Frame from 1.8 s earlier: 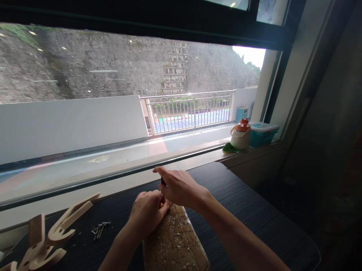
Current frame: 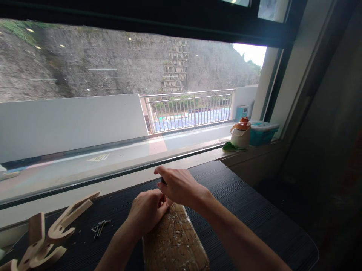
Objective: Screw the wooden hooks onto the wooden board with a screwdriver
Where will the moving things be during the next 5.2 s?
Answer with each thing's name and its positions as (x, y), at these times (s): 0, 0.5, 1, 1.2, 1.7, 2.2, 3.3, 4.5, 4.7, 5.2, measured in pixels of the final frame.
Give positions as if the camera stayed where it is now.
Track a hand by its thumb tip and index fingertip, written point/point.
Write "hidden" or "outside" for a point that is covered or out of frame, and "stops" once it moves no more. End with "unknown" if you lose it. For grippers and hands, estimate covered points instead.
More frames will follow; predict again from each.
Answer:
right hand: (159, 184)/(155, 172) (159, 183)/(153, 171) (155, 185)/(149, 174) (156, 188)/(148, 176) (156, 188)/(149, 178) (158, 188)/(153, 176) (158, 185)/(150, 174) stops

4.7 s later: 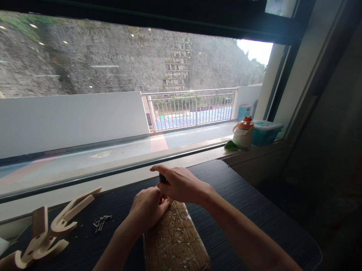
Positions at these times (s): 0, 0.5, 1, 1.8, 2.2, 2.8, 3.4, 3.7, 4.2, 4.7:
right hand: (161, 184)/(151, 169) (160, 184)/(151, 170) (161, 184)/(150, 169) (161, 181)/(151, 171) (161, 182)/(151, 169) (159, 181)/(152, 171) (160, 178)/(156, 172) (159, 180)/(155, 175) (159, 181)/(156, 176) (159, 179)/(159, 176)

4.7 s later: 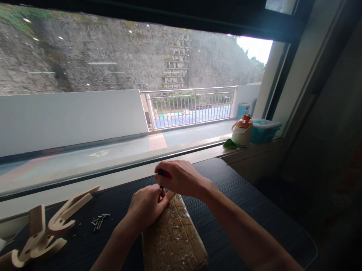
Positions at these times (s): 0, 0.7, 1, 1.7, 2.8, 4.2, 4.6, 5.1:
black-handled screwdriver: (162, 178) (163, 178) (163, 178) (163, 177) (163, 177) (168, 175) (170, 175) (165, 178)
curved wooden hook: (169, 196) (169, 196) (169, 196) (169, 196) (160, 204) stops
left hand: (168, 194)/(162, 201) (167, 195)/(162, 201) (168, 194)/(162, 201) (167, 195)/(162, 201) (159, 197)/(157, 184) (159, 208)/(161, 202) (159, 209)/(160, 202) (158, 209)/(158, 201)
right hand: (157, 177)/(157, 174) (156, 175)/(161, 174) (159, 176)/(159, 174) (158, 176)/(161, 172) (158, 175)/(160, 171) (165, 175)/(163, 169) (167, 177)/(166, 170) (163, 181)/(156, 173)

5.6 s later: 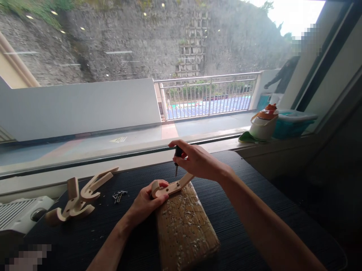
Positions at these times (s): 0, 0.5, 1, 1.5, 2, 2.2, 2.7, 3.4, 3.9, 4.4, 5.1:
black-handled screwdriver: (178, 157) (175, 164) stops
right hand: (176, 159)/(169, 148) (172, 165)/(166, 156) (175, 168)/(166, 159) (178, 167)/(169, 157) (177, 164)/(171, 157) (177, 163)/(170, 158) (177, 162)/(171, 156) (178, 164)/(169, 154) (174, 162)/(170, 153) (176, 164)/(170, 156) (176, 165)/(170, 158)

